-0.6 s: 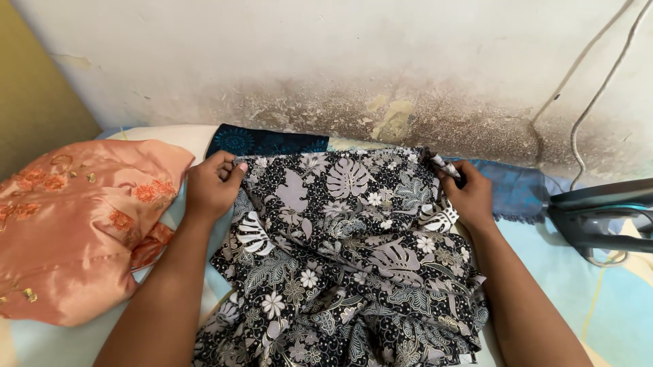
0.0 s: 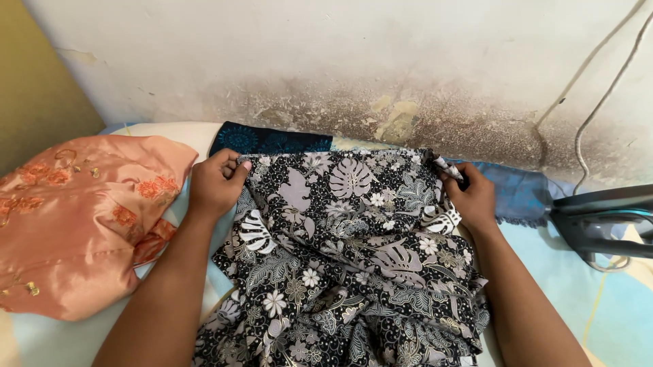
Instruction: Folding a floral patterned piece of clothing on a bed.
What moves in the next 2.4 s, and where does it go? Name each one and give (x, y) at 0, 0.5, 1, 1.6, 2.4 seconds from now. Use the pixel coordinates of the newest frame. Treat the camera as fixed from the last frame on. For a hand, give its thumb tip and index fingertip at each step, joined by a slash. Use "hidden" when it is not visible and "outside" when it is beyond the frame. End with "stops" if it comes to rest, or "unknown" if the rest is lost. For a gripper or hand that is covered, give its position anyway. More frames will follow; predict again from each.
black and white floral garment: (349, 260) (351, 259) (350, 255) (347, 258) (365, 297)
left hand: (249, 164)/(239, 163) (248, 162)/(239, 164) (243, 157)/(233, 163) (290, 155)/(285, 151) (367, 229)/(367, 194)
right hand: (445, 175)/(452, 173) (445, 175)/(452, 173) (453, 171)/(457, 169) (457, 158)/(468, 145) (390, 208)/(390, 205)

